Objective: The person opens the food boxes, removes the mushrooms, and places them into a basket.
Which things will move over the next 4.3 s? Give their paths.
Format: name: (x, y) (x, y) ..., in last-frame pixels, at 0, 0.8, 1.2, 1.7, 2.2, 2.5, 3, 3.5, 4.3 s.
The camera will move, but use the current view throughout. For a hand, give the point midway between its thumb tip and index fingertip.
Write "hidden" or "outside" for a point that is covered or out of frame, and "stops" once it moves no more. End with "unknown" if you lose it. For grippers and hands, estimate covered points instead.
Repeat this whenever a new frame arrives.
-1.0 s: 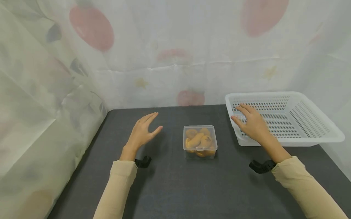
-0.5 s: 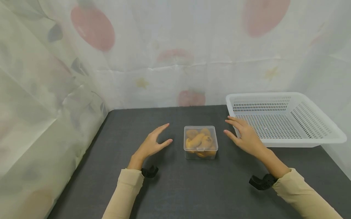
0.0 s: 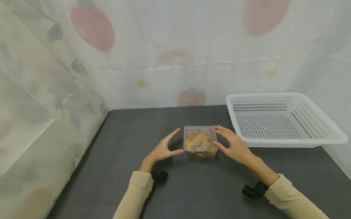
left hand: (178, 140) (185, 140) (183, 138) (182, 137) (182, 137) (182, 137) (182, 137) (182, 135) (176, 130)
right hand: (211, 138) (196, 147) (193, 143) (191, 142) (191, 142) (190, 141) (190, 139) (193, 137) (198, 127)

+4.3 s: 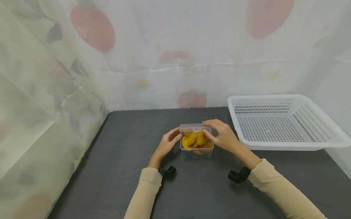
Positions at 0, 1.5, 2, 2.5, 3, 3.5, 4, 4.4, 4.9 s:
right hand: (199, 129) (207, 111) (205, 108) (204, 106) (203, 105) (201, 106) (202, 105) (204, 108) (203, 120)

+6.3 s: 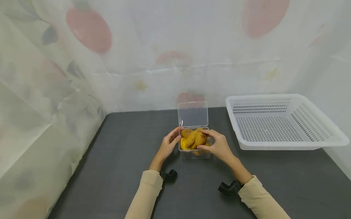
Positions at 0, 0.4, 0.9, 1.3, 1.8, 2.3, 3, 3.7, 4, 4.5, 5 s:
yellow mushroom with slender stem: (200, 140) (200, 139) (203, 136) (208, 132) (216, 127) (236, 120) (255, 119) (241, 128) stops
right hand: (195, 140) (196, 139) (200, 135) (205, 131) (216, 126) (236, 119) (255, 118) (248, 127) (239, 128) (220, 132) (204, 136)

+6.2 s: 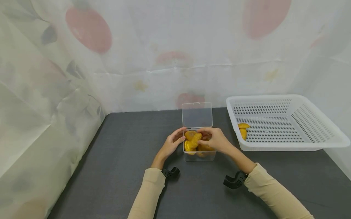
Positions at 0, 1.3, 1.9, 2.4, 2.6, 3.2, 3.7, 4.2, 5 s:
yellow mushroom with thick stem: (194, 142) (196, 141) (202, 136) (211, 132) (218, 128) (234, 124) (247, 123) (256, 124) (261, 141)
right hand: (194, 138) (198, 137) (205, 134) (215, 129) (222, 126) (237, 122) (251, 121) (260, 122) (258, 126)

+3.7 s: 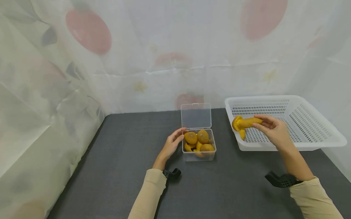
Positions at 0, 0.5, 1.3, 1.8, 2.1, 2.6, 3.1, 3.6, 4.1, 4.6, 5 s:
yellow mushroom with thick stem: (246, 123) (255, 124) (259, 141) stops
right hand: (250, 121) (258, 122) (257, 126) (244, 128) (235, 130) (221, 133) (208, 134) (199, 137) (190, 136) (188, 138) (187, 140)

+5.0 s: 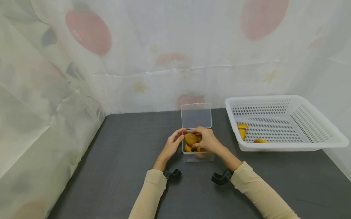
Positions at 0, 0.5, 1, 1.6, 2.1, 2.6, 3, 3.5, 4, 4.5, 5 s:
yellow mushroom with round brown cap: (191, 139) (191, 137) (192, 135) (193, 136) (196, 135) (201, 132) (207, 129) (218, 125) (232, 119) (248, 115) (259, 114)
right hand: (187, 140) (188, 138) (189, 137) (191, 137) (194, 136) (199, 133) (206, 130) (217, 126) (232, 120) (247, 116) (259, 114)

